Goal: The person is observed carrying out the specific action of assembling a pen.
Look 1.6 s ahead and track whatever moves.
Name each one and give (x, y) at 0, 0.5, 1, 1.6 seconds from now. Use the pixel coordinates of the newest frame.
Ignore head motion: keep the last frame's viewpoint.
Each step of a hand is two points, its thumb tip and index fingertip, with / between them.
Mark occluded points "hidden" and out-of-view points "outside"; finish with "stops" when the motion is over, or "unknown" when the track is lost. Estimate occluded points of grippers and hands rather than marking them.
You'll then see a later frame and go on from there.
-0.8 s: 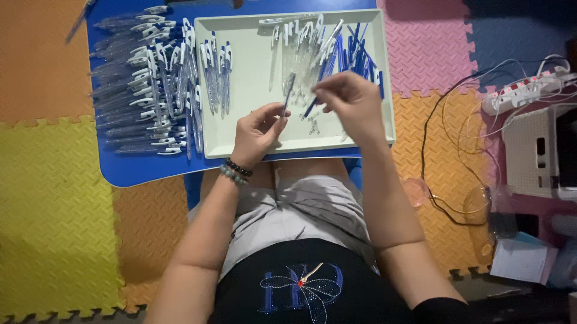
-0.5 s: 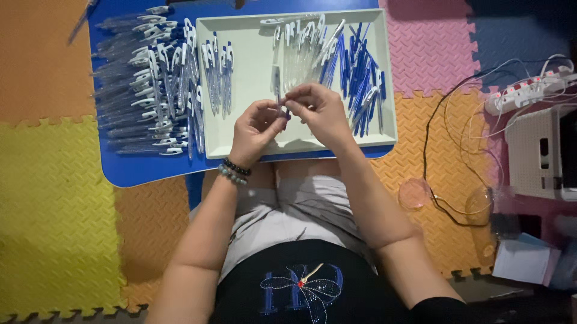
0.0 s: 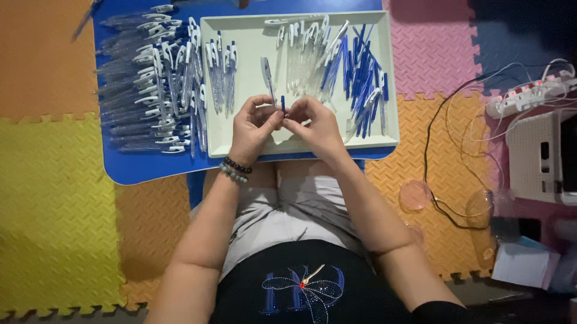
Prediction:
clear pen barrel with white clip: (270, 86) (275, 90) (297, 102) (304, 102)
blue pen refill: (283, 106) (294, 113) (321, 80) (320, 81)
left hand: (281, 113)/(272, 100) (286, 115)/(280, 102) (291, 125)/(293, 112) (294, 127)/(296, 113)
right hand: (283, 121)/(290, 112) (302, 113)/(302, 106) (331, 68)/(334, 62) (324, 68)/(326, 56)

